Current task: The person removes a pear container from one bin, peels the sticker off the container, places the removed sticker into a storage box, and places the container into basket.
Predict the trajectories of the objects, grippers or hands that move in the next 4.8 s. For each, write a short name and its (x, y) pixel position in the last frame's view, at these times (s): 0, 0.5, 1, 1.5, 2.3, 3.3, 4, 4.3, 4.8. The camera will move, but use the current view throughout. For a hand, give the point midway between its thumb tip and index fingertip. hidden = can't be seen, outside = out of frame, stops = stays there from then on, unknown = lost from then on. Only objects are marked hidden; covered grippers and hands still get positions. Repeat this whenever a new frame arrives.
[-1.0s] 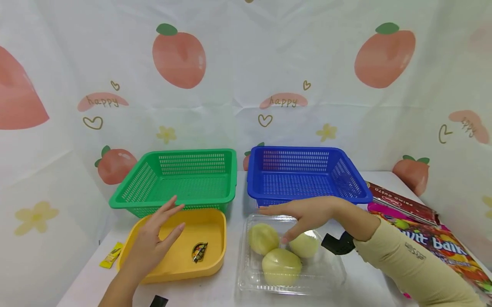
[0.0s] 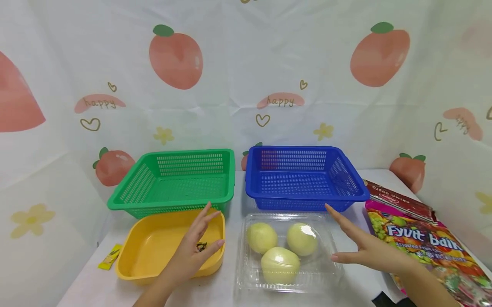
clear plastic container of pears: (289, 253) (289, 253) (289, 253) (289, 253) (290, 253) (291, 254) (290, 251) (287, 248) (278, 239)
left hand: (220, 227) (244, 238) (255, 248) (259, 254) (262, 261) (262, 261) (260, 261) (256, 257) (245, 246)
right hand: (328, 230) (333, 248) (330, 254) (322, 260) (320, 261) (319, 260) (319, 259) (317, 255) (307, 243)

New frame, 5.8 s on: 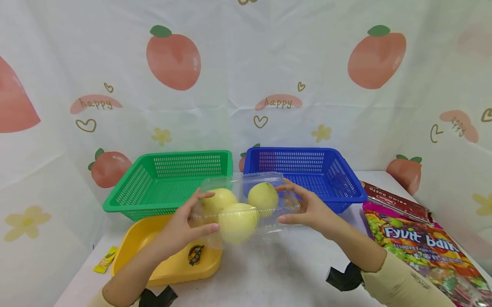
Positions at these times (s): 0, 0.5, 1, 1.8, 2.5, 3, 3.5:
clear plastic container of pears: (249, 210) (233, 195) (210, 179) (189, 167) (188, 172) (189, 176) (189, 179)
left hand: (214, 209) (198, 193) (176, 170) (157, 156) (158, 161) (159, 164) (160, 165)
right hand: (275, 204) (260, 189) (237, 169) (213, 153) (210, 159) (209, 162) (210, 164)

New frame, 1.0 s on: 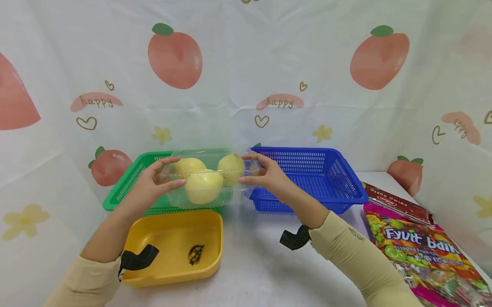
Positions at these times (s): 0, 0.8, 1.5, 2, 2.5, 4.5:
clear plastic container of pears: (211, 178) (190, 166) (189, 171) (190, 175) (189, 178) (187, 181)
left hand: (177, 169) (158, 155) (159, 160) (160, 163) (161, 164) (156, 180)
right hand: (238, 169) (214, 153) (211, 159) (210, 161) (211, 164) (202, 178)

